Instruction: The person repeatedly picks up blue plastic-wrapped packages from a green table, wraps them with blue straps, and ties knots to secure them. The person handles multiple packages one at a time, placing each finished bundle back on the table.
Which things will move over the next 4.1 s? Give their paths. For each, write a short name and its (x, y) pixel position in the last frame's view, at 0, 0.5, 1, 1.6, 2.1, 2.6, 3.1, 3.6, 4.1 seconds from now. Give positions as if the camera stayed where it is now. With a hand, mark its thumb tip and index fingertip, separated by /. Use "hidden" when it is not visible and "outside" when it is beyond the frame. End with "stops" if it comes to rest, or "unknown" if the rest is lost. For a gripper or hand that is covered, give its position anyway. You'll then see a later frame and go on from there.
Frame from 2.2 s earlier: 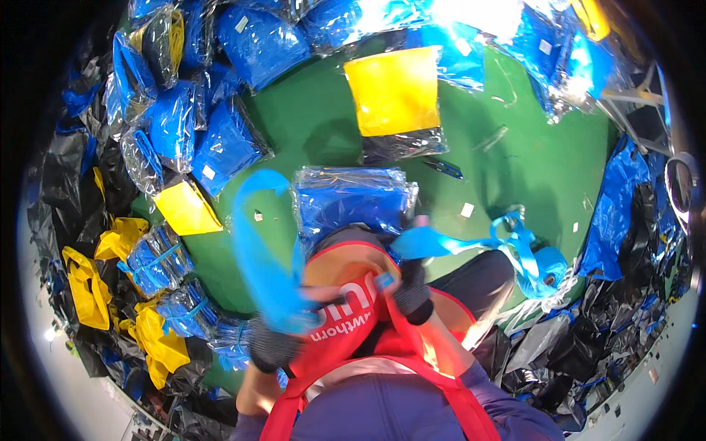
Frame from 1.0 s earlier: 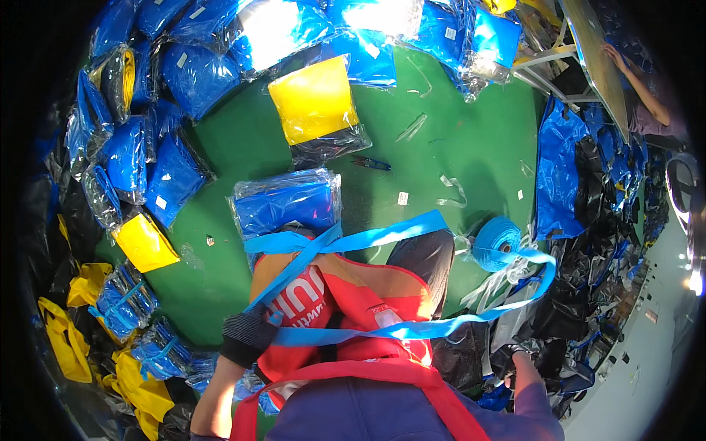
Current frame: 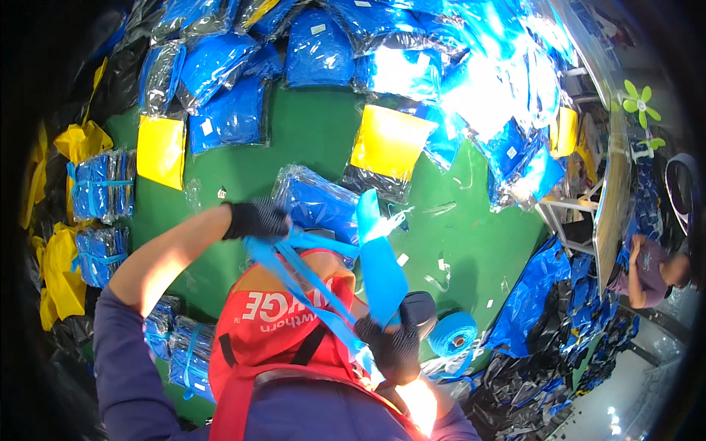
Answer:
stack of blue plastic-wrapped packages: (320, 207) (320, 207) (315, 239) (316, 258) (335, 234) (298, 183) (304, 254) (304, 230) (304, 230)
long light-blue strap: (331, 248) (312, 235) (330, 252) (317, 260) (341, 228) (301, 183) (317, 255) (313, 246) (307, 236)
left hand: (290, 238)/(285, 241) (264, 292)/(264, 285) (279, 296)/(278, 293) (290, 306)/(284, 303) (295, 284)/(292, 283) (232, 240)/(222, 224) (252, 310)/(248, 305) (252, 317)/(250, 316) (222, 318)/(223, 310)
right hand: (374, 313)/(376, 299) (329, 159)/(329, 145) (359, 195)/(362, 190) (361, 213)/(362, 205) (370, 195)/(373, 190) (371, 148)/(366, 145) (357, 272)/(372, 257) (366, 270)/(366, 260) (380, 252)/(378, 251)

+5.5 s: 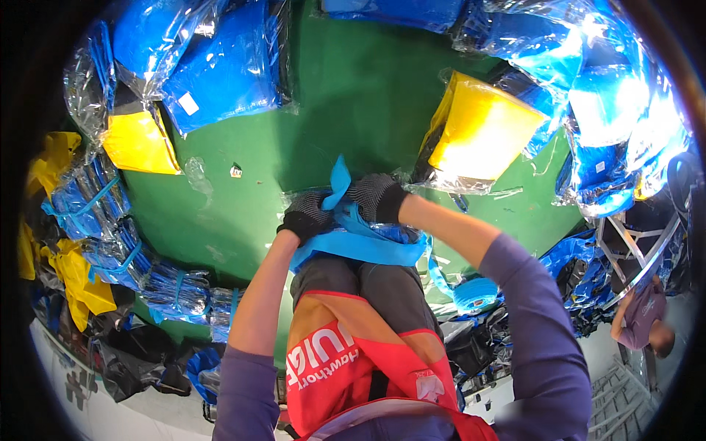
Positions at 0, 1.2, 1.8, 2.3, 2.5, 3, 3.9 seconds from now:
long light-blue strap: (347, 220) (356, 251) (300, 275) (309, 277) (323, 273) (305, 284) (305, 251)
left hand: (335, 215)/(331, 196) (291, 266)/(298, 265) (274, 253)/(282, 248) (268, 293)/(277, 293) (288, 297)/(300, 295) (291, 317)/(280, 300) (286, 251)/(284, 247)
right hand: (354, 205)/(353, 194) (343, 282)/(347, 273) (310, 301)/(305, 289) (298, 251)/(299, 242) (301, 249)/(302, 240) (292, 263)/(301, 253) (287, 269)/(284, 260)

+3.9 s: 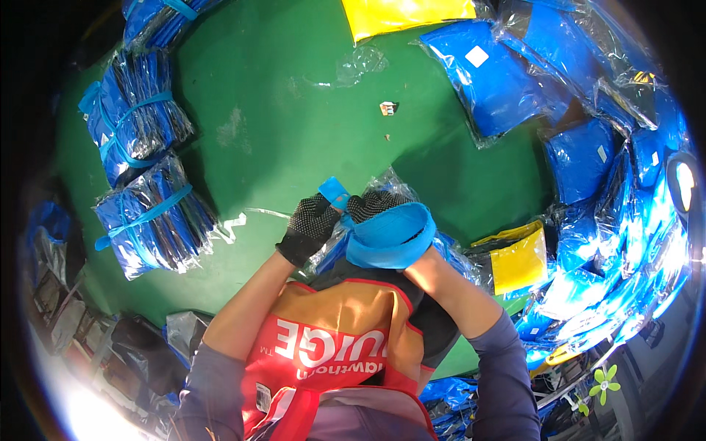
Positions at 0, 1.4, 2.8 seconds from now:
long light-blue strap: (381, 232) (325, 218) (407, 219)
left hand: (335, 212)/(342, 207) (350, 228)/(351, 229) (353, 206)/(358, 212)
right hand: (355, 230)/(354, 219) (326, 203)/(328, 186) (543, 228)/(544, 223)

